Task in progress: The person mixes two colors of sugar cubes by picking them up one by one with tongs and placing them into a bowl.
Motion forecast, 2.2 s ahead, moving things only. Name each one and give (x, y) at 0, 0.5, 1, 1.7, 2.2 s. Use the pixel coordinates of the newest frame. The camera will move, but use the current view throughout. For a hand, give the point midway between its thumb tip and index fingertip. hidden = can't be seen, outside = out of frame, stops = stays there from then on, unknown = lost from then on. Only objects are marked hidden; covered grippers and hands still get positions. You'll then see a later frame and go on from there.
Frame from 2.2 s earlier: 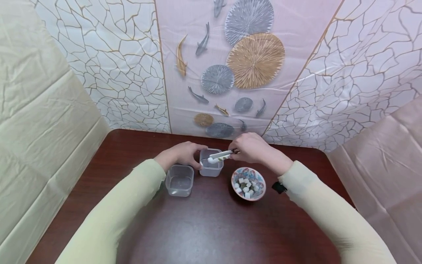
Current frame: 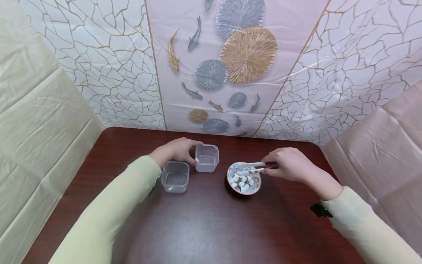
small tongs with white tips: (256, 166) (258, 162) (261, 158) (262, 156) hidden
left hand: (205, 153) (204, 151) (194, 145) (161, 152) unknown
right hand: (267, 168) (267, 162) (273, 160) (273, 156) unknown

